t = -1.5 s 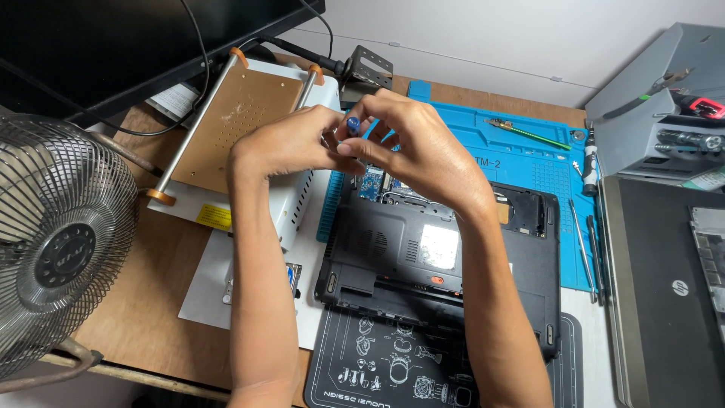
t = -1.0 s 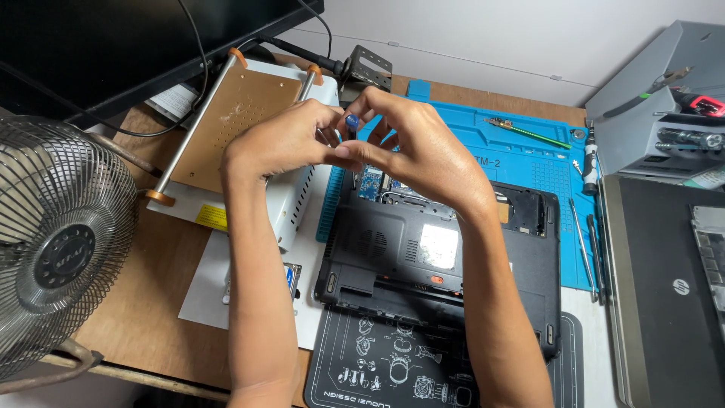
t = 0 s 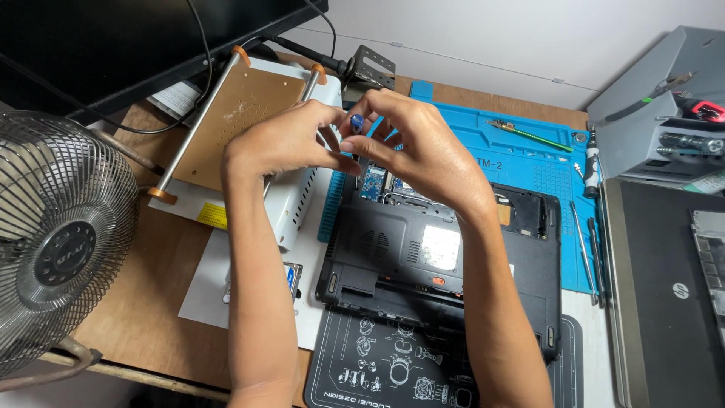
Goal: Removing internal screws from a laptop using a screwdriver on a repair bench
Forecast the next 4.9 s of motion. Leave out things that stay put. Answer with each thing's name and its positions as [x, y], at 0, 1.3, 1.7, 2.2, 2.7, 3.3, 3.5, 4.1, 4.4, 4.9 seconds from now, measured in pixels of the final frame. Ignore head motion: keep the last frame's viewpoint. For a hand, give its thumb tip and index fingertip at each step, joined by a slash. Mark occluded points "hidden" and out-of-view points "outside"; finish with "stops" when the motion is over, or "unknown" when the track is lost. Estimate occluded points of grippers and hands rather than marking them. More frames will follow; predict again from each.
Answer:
right hand: [339, 142]/[356, 139] [344, 143]/[357, 132] [351, 137]/[352, 123] [346, 138]/[353, 129] [332, 144]/[349, 133] [333, 145]/[349, 132] [338, 142]/[344, 133] [337, 149]/[350, 137] [347, 143]/[351, 126] [338, 145]/[351, 137]

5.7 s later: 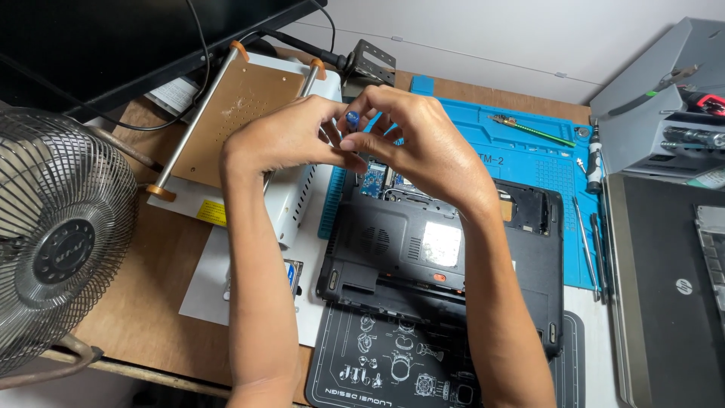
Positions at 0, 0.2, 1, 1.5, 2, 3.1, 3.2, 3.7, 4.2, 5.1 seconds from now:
blue-capped black precision screwdriver: [352, 128] [357, 121] [463, 80] [473, 78] [505, 105] [502, 125] [501, 124] [501, 124] [499, 127] [421, 112]
2.5-inch laptop hard drive: [291, 275] [291, 275] [291, 275] [291, 275] [291, 275] [291, 275] [291, 275] [291, 275] [291, 275] [254, 280]
left hand: [367, 170]/[358, 157] [368, 173]/[353, 155] [377, 162]/[385, 137] [397, 151]/[390, 155] [395, 144]/[402, 152] [411, 129]/[423, 141] [405, 125]/[418, 135] [415, 126]/[434, 121] [415, 170]/[436, 172] [282, 293]/[247, 267]
right hand: [341, 140]/[357, 136] [347, 130]/[360, 130] [501, 32]/[519, 31] [514, 28]/[528, 28] [520, 78]/[526, 80] [509, 106]/[511, 108] [506, 107]/[509, 108] [506, 107]/[509, 108] [503, 110]/[506, 111] [427, 88]/[429, 82]

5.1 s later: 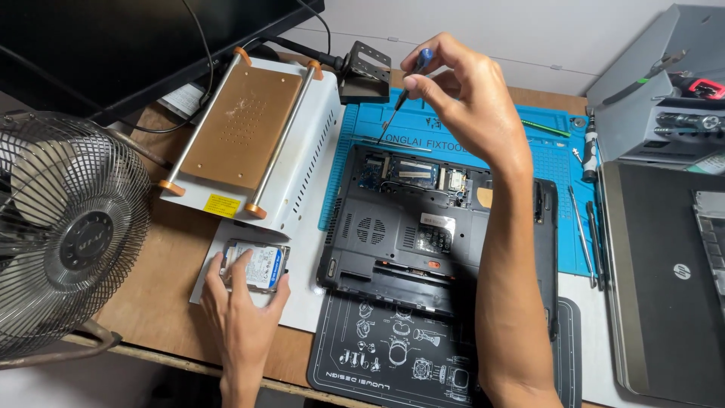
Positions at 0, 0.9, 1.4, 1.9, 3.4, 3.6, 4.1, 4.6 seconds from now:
blue-capped black precision screwdriver: [401, 101] [372, 103] [370, 88] [354, 84] [355, 103] stops
2.5-inch laptop hard drive: [256, 267] [233, 256] stops
left hand: [283, 281]/[250, 256] [364, 115]/[370, 83] [378, 103]/[382, 105] [348, 107]/[378, 86] [383, 117]/[369, 103] [354, 124]/[368, 108] [326, 137]/[357, 132] [353, 139]/[353, 145]
right hand: [405, 78]/[407, 73] [371, 89]/[373, 82] [364, 93]/[362, 89] [353, 87]/[359, 78] [348, 93]/[356, 90] [349, 88]/[358, 81] [377, 83]/[363, 68] [369, 84]/[363, 73]

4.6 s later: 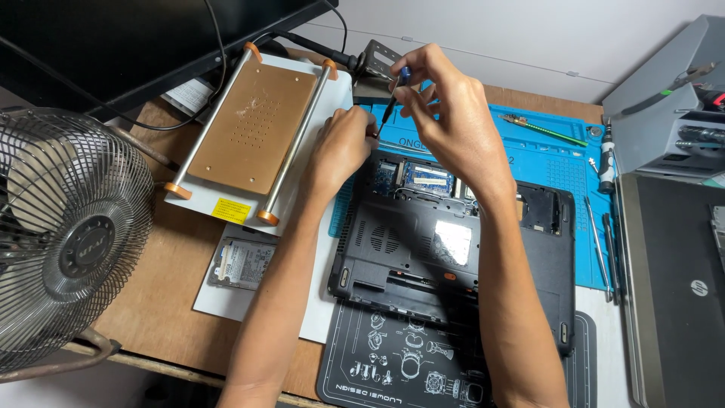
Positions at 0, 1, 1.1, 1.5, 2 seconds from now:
blue-capped black precision screwdriver: [389, 110] [410, 116] [411, 117] [423, 108] [443, 71]
left hand: [370, 143]/[369, 149] [410, 136]/[421, 141] [412, 137]/[422, 141] [423, 140]/[432, 150] [431, 155]/[425, 145]
right hand: [401, 90]/[396, 78] [401, 89]/[416, 82] [402, 88]/[418, 81] [409, 98]/[433, 113] [428, 74]/[437, 87]

